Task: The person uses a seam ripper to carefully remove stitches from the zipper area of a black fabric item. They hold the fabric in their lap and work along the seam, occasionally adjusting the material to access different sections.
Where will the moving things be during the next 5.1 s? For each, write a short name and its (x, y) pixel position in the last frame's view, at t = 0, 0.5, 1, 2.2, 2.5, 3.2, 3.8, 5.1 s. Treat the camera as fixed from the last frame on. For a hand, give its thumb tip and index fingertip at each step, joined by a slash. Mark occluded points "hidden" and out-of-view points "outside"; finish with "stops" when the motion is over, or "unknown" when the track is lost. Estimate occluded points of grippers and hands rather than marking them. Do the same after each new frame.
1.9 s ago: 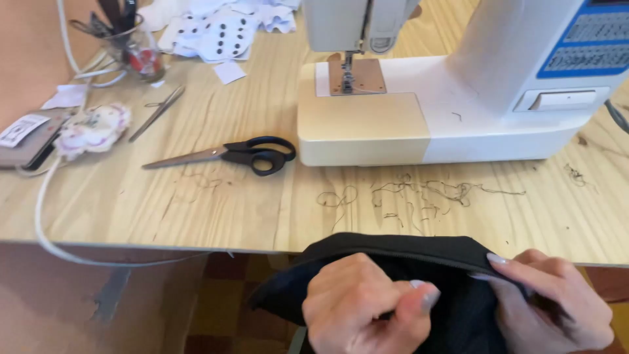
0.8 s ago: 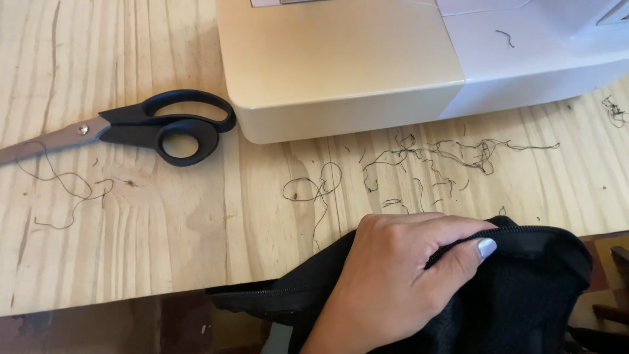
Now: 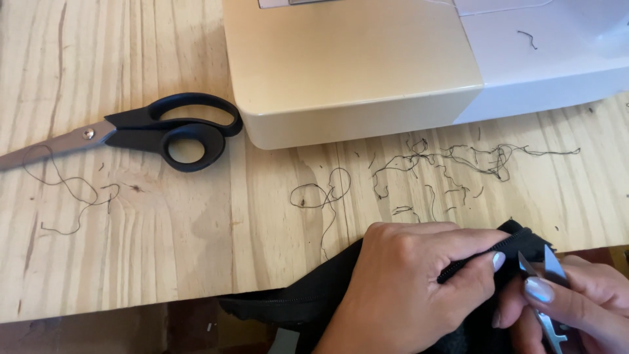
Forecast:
black zippered fabric garment: (480, 325) (478, 333) (482, 329) (492, 310) (484, 315) (489, 314) (480, 322) (471, 323)
small metal thread snips: (546, 300) (543, 300) (553, 307) (553, 307) (550, 302) (550, 310) (560, 293) (534, 299)
left hand: (486, 256)/(504, 236) (488, 262)/(503, 241) (487, 258)/(514, 238) (478, 258)/(517, 245) (477, 260)/(514, 248) (473, 260)/(516, 245) (472, 261)/(511, 249) (471, 265)/(508, 252)
right hand: (529, 285)/(502, 323) (525, 282)/(499, 322) (538, 291)/(503, 323) (535, 298)/(506, 334) (528, 288)/(495, 310) (533, 297)/(505, 336) (526, 275)/(492, 288) (512, 288)/(484, 316)

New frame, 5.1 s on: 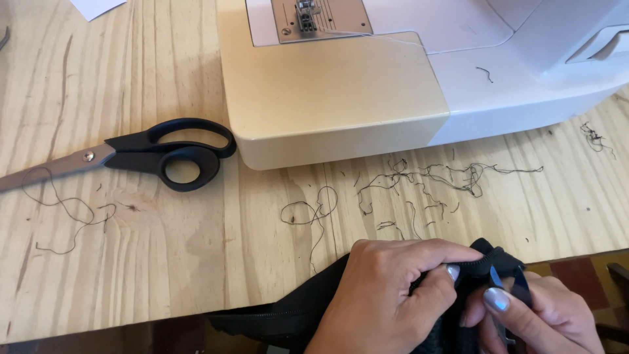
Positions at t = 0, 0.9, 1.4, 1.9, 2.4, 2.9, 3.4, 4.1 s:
black zippered fabric garment: (452, 326) (449, 333) (450, 329) (449, 331) (445, 338) (455, 325) outside (439, 353)
small metal thread snips: (509, 303) (507, 295) (504, 289) (505, 290) (506, 284) (530, 302) (506, 318) (502, 327)
left hand: (446, 269)/(480, 257) (448, 267)/(479, 253) (443, 266)/(469, 251) (445, 267)/(473, 251) (446, 269)/(473, 253) (443, 269)/(477, 258) (481, 291)/(468, 266) (474, 285)/(469, 269)
right hand: (489, 294)/(465, 322) (482, 283)/(456, 301) (480, 274)/(473, 329) (480, 281)/(458, 311) (494, 278)/(465, 300) (524, 285)/(488, 318) (494, 304)/(461, 332) (492, 313)/(465, 352)

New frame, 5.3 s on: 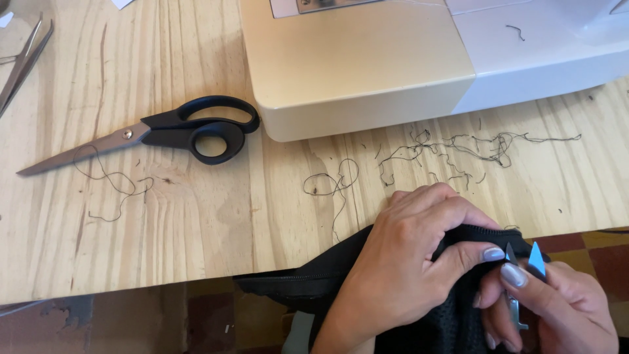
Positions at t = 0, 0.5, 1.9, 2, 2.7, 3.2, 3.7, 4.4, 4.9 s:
black zippered fabric garment: (454, 315) (449, 319) (450, 328) (449, 328) (450, 326) (447, 326) (469, 318) (474, 315) (479, 316)
small metal thread snips: (521, 283) (522, 273) (521, 301) (521, 300) (524, 298) (521, 286) (590, 294) (592, 267) hidden
left hand: (493, 243)/(491, 230) (497, 244)/(493, 231) (487, 261)/(495, 246) (488, 260)/(496, 246) (483, 257)/(493, 244) (487, 254)/(490, 241) (492, 256)/(501, 237) (479, 256)/(505, 228) (486, 255)/(512, 225)
right hand: (510, 269)/(480, 303) (495, 263)/(469, 286) (509, 286)/(478, 319) (511, 289)/(478, 321) (513, 286)/(480, 319) (506, 278)/(477, 306) (571, 277)/(532, 291) (514, 233)/(528, 249) (618, 218)/(619, 184)

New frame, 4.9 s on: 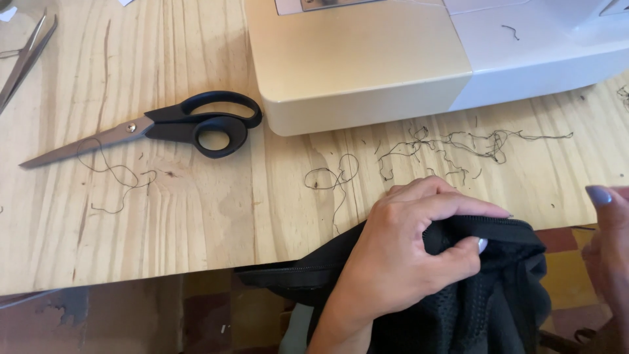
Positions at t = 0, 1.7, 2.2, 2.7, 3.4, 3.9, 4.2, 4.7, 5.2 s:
black zippered fabric garment: (472, 300) (466, 295) (487, 313) (507, 328) (485, 329) (479, 335) (483, 334) (488, 335) (493, 339)
small metal thread snips: hidden hidden (627, 268) (624, 263) (616, 251) (613, 229) (624, 240) (607, 201) (590, 162)
left hand: (478, 242)/(504, 213) (493, 240)/(483, 226) (510, 263)/(502, 240) (500, 241)/(474, 298) (509, 249)/(477, 294) (509, 251)/(478, 292) (509, 252)/(478, 296) (508, 254)/(477, 299) (506, 251)/(479, 294)

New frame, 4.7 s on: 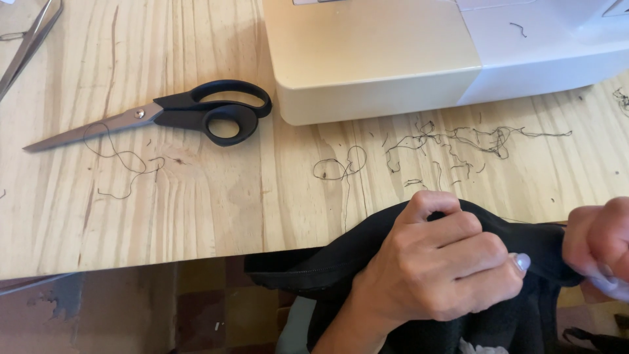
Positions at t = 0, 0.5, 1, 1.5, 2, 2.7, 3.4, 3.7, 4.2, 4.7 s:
black zippered fabric garment: (496, 320) (508, 319) (525, 291) (492, 307) (488, 314) (482, 325) (468, 329) (467, 333) (454, 332) (459, 325)
small metal thread snips: (613, 191) (598, 152) hidden hidden hidden (596, 283) (559, 285) (549, 287) (542, 284) (537, 284)
left hand: (523, 237)/(491, 282) (521, 234)/(492, 277) (539, 213)/(538, 199) (512, 261)/(523, 222) (520, 250)/(537, 236) (524, 251)/(543, 239) (521, 242)/(546, 236) (526, 242)/(547, 235) (513, 229)/(542, 221) (511, 228)/(539, 224)
right hand: (599, 260)/(618, 277) (553, 160)/(544, 186) (592, 239)/(588, 206) (600, 210)/(580, 188) (615, 256)/(585, 253) (578, 263)/(555, 272) (558, 260)/(535, 262) (559, 268)/(548, 259) (550, 269)/(535, 270) (542, 270)/(529, 272)

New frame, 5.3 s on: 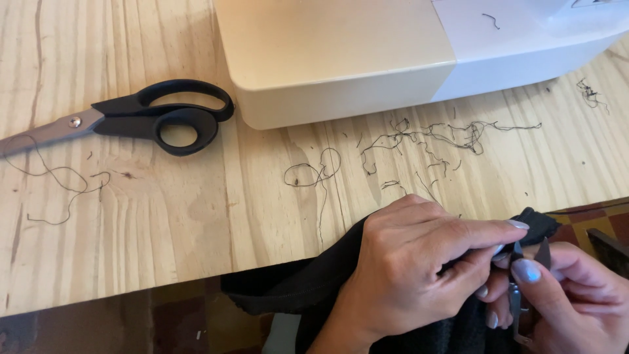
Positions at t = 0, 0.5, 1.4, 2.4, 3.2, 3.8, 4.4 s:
black zippered fabric garment: (437, 332) (443, 334) (442, 347) (466, 337) (471, 331) stops
small metal thread snips: (523, 285) (522, 281) (517, 284) (623, 260) (586, 285) (562, 301) (541, 293)
left hand: (492, 230)/(515, 227) (478, 231)/(514, 229) (496, 245)/(518, 241) (496, 249)/(508, 239) (501, 248)/(530, 252) (502, 242)/(525, 254) (508, 247)/(524, 254)
right hand: (524, 269)/(506, 264) (525, 266)/(509, 260) (520, 256)/(506, 261) outside/(625, 234) outside/(614, 247) (541, 268)/(517, 288) (535, 261)/(512, 270)

